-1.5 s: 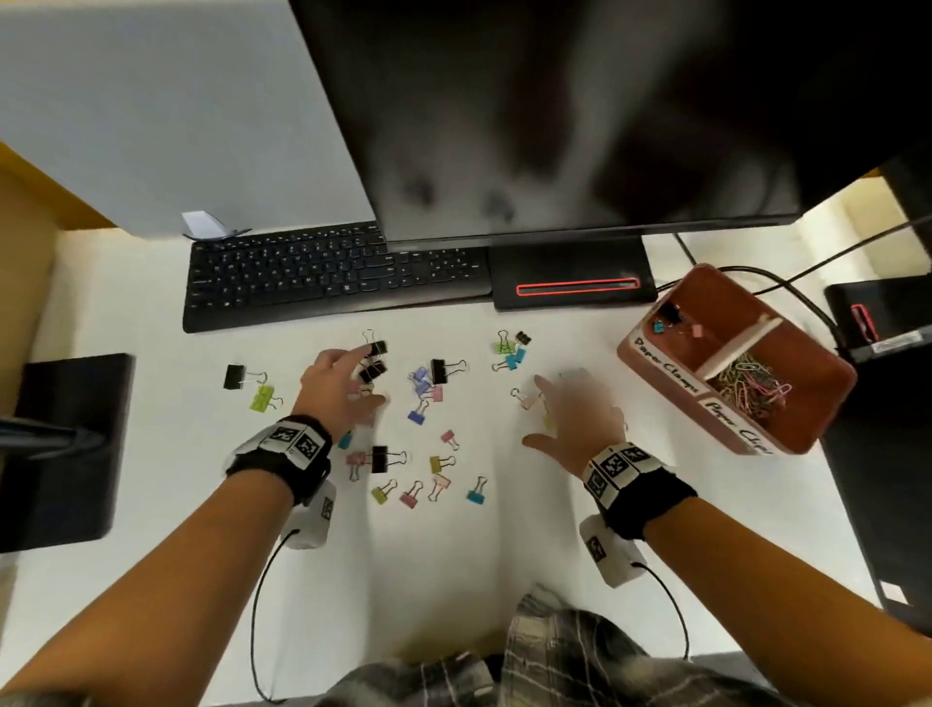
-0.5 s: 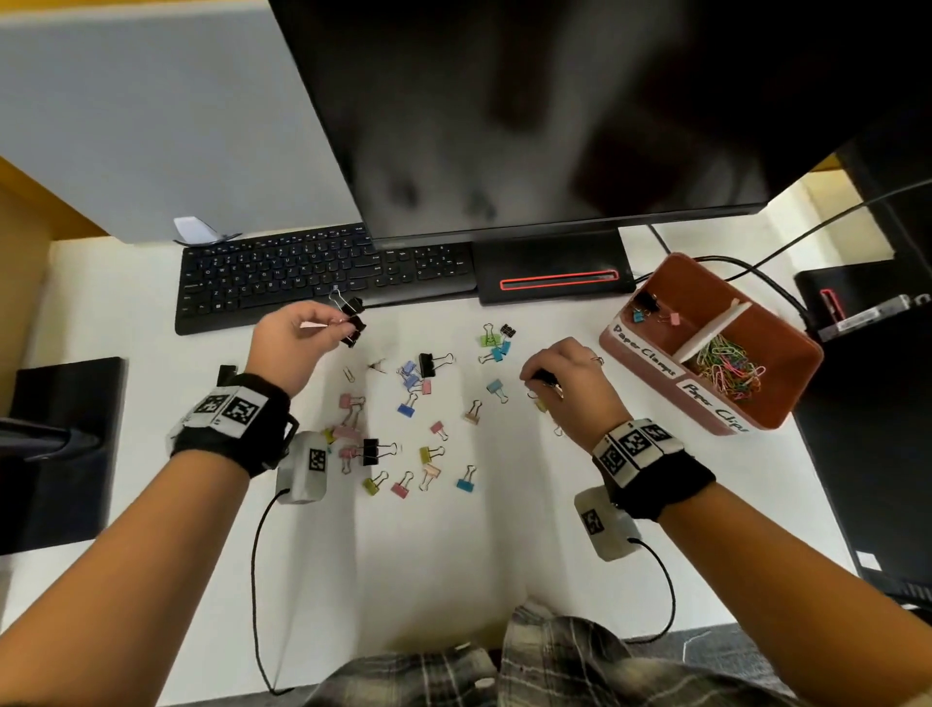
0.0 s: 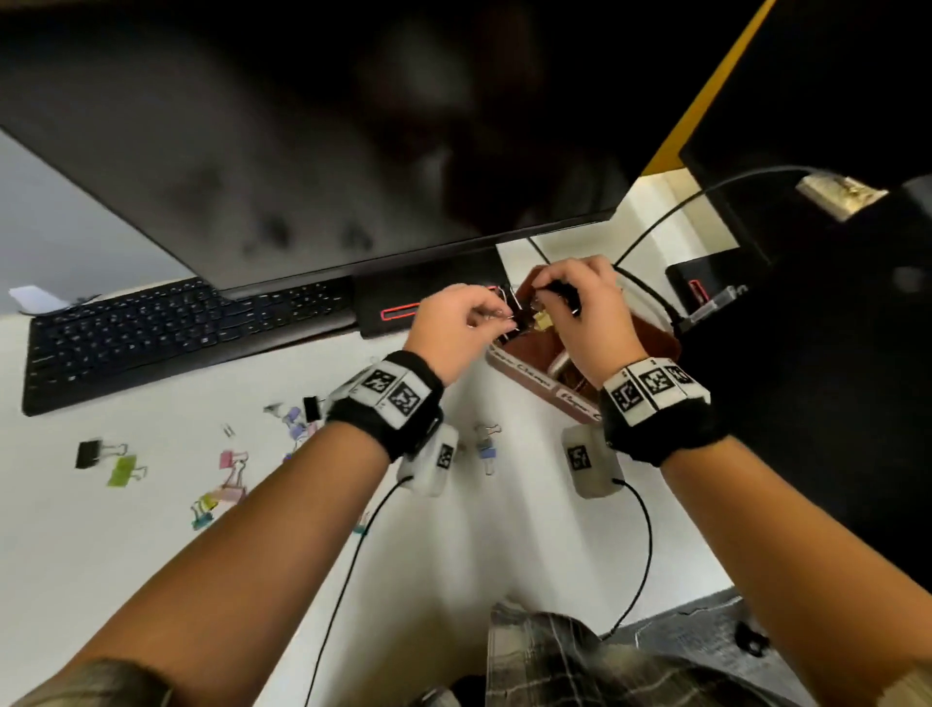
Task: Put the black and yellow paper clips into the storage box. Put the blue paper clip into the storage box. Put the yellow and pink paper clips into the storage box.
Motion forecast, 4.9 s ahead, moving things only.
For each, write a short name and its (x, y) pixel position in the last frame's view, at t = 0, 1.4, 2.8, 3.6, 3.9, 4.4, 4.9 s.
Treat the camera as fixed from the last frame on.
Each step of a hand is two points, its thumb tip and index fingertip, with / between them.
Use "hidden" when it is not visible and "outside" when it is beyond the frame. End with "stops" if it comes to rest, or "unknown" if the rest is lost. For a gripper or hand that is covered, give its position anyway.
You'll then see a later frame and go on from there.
pair of black binder clips: (511, 324) (534, 326) hidden hidden hidden hidden hidden
black and yellow binder clips: (550, 308) (519, 321) stops
small pale blue binder clip: (486, 450) (461, 452) hidden hidden hidden hidden hidden
yellow and pink binder clips: (316, 506) (316, 506) (316, 506) (313, 488) (329, 453) (521, 301) hidden
light blue binder clip: (376, 426) (376, 426) (376, 426) (377, 444) (407, 459) (544, 315) hidden
left hand: (509, 325)/(507, 313) (380, 469)/(383, 445) (308, 498)/(300, 470) (318, 501)/(322, 489) (345, 463)/(347, 450) (527, 313)/(523, 288) (243, 493)/(228, 477)
right hand: (545, 296)/(538, 283) (459, 467)/(457, 455) (443, 476)/(426, 462) (381, 447)/(376, 440) (409, 461)/(402, 459) (532, 323)/(535, 299) (387, 523)/(358, 487)

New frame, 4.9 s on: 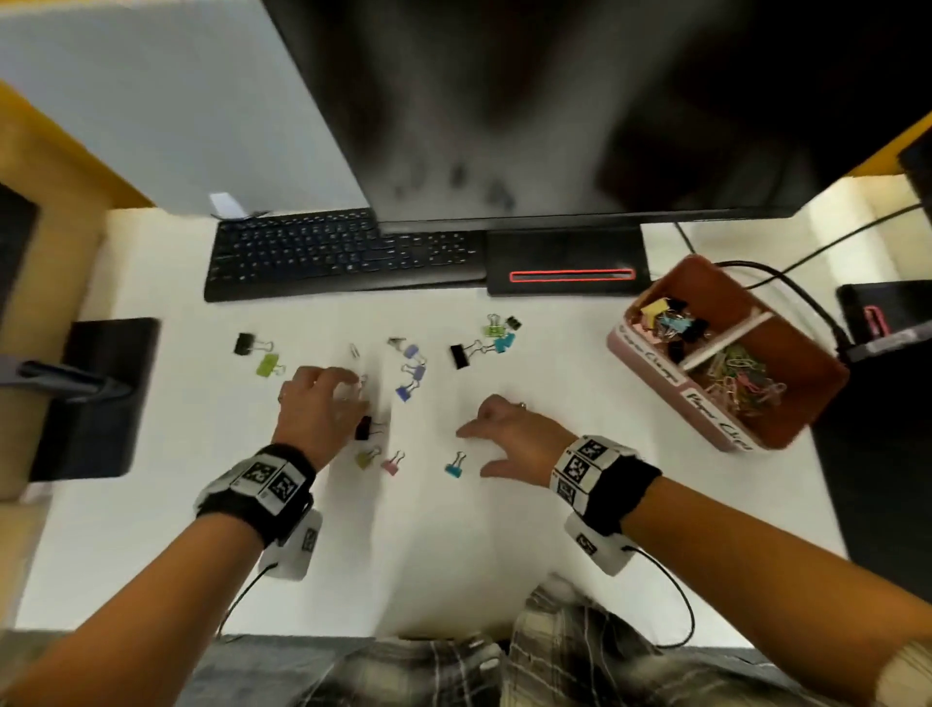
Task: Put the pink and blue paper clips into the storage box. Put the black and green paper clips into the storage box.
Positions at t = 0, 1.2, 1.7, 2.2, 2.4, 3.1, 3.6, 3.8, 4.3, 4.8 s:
large pink binder clip: hidden (353, 410) (340, 403) (488, 322) (668, 285) hidden hidden hidden hidden hidden
blue binder clip: (454, 468) (415, 395) (452, 408) (641, 349) (709, 308) hidden hidden hidden hidden hidden
black binder clip: (460, 356) (460, 356) (460, 356) (460, 356) (460, 356) (460, 356) (449, 381) (450, 387) (591, 335) (675, 318)
small pink binder clip: hidden hidden hidden hidden hidden (358, 431) (351, 435) (354, 431) (390, 360) hidden
small teal binder clip: (499, 346) (499, 346) (499, 346) (499, 346) (499, 346) (499, 346) (499, 346) (499, 346) (499, 346) (487, 372)
left hand: (365, 407)/(354, 391) (349, 422)/(352, 403) (345, 409)/(339, 404) (493, 327)/(481, 330) (671, 290)/(652, 296) (347, 472)/(349, 411) (355, 441)/(364, 435) (353, 438)/(360, 435) (401, 373)/(412, 364) (656, 304)/(668, 272)
right hand: (485, 471)/(463, 431) (406, 405)/(406, 398) (438, 417)/(436, 411) (616, 356)/(616, 347) (688, 312)/(687, 296) (469, 383)/(483, 316) (444, 386)/(436, 375) (445, 398)/(433, 384) (571, 348)/(574, 316) (686, 317)/(695, 261)

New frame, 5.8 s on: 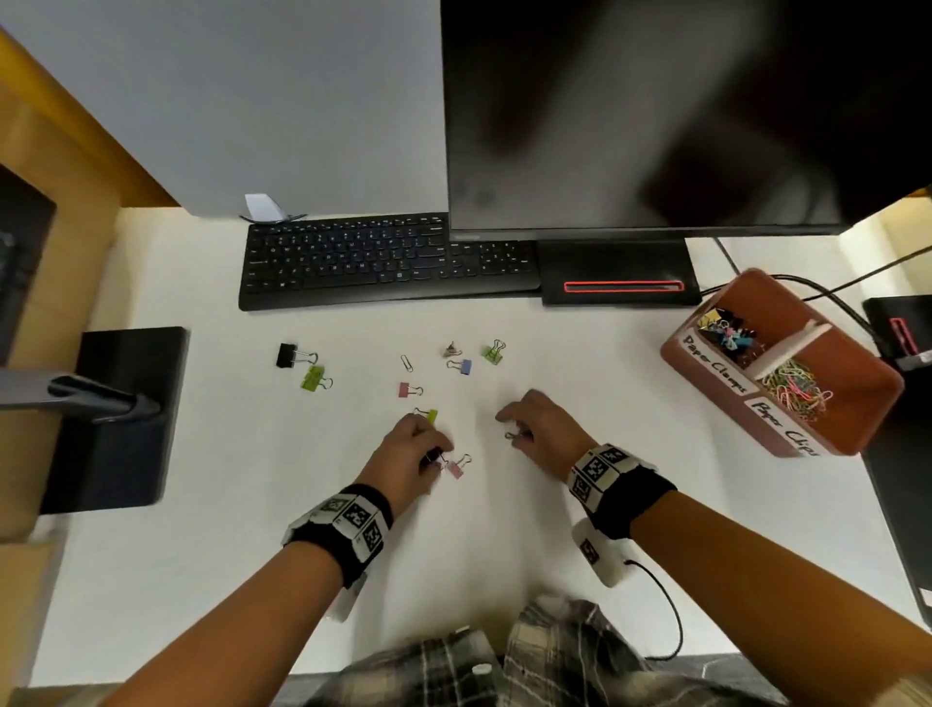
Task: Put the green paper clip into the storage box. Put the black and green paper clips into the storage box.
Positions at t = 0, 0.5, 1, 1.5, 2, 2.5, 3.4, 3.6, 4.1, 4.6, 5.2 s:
small green binder clip: (494, 353) (496, 366) (498, 359) (465, 367) (579, 387) hidden hidden hidden hidden hidden hidden
black binder clip: (433, 456) (428, 426) (380, 400) (399, 397) (494, 395) hidden hidden hidden hidden hidden hidden
small pink binder clip: (405, 389) (405, 389) (405, 389) (412, 397) (506, 396) hidden hidden hidden hidden hidden hidden
lavender binder clip: (465, 366) (465, 366) (465, 366) (516, 375) (574, 386) hidden hidden hidden hidden hidden hidden
small yellow binder clip: (425, 481) (425, 481) (425, 481) (425, 481) hidden hidden hidden (366, 457) hidden hidden hidden
small pink binder clip: (456, 468) (456, 468) (456, 468) (456, 468) (456, 468) (459, 463) (464, 454) (454, 444) hidden hidden hidden
black binder clip: (287, 356) (287, 356) (287, 356) (287, 356) (287, 356) (287, 356) (287, 356) (287, 356) (288, 358) (322, 409) (806, 296)
large lime green binder clip: (315, 378) (315, 378) (315, 378) (315, 378) (315, 378) (315, 378) (315, 378) (315, 378) (318, 376) (433, 432) (597, 371)
left hand: (435, 467)/(449, 450) (428, 435)/(438, 418) (388, 404)/(399, 382) (400, 396)/(409, 389) (506, 406)/(515, 395) (795, 312)/(778, 288) (414, 481)/(418, 472) (364, 468)/(375, 454) (280, 382)/(298, 342) (334, 417)/(338, 408) (834, 313)/(833, 291)
right hand: (515, 437)/(499, 416) (491, 377)/(486, 363) (490, 364)/(483, 358) (463, 378)/(454, 368) (576, 393)/(561, 387) (780, 284)/(770, 271) (454, 472)/(450, 458) (452, 460)/(444, 449) (350, 408)/(309, 388) (434, 432)/(424, 428) (816, 322)/(797, 295)

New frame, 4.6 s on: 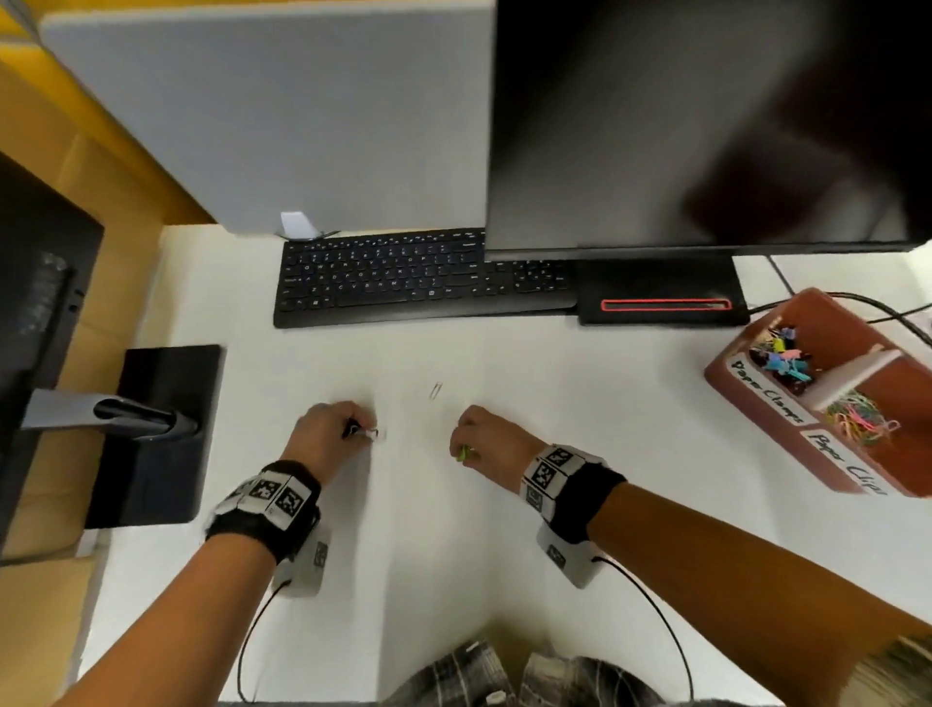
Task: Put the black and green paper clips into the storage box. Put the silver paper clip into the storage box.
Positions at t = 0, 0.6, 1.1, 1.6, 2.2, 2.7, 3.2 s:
black binder clip: (354, 429) (881, 326) hidden hidden hidden hidden hidden
large lime green binder clip: (465, 453) (637, 394) (794, 340) stops
silver paper clip: (435, 391) (435, 391) (435, 391) (435, 391) (462, 418) (468, 433) (481, 444)
left hand: (366, 437)/(370, 429) (916, 347)/(914, 322) (531, 343)/(498, 321) (393, 430)/(341, 395) (392, 429)/(340, 396) (391, 429)/(346, 403) (390, 430)/(345, 403)
right hand: (467, 456)/(456, 451) (890, 352)/(867, 322) (672, 384)/(659, 353) (450, 395)/(430, 366) (479, 404)/(477, 403) (473, 442)/(473, 418) (488, 442)/(487, 441)

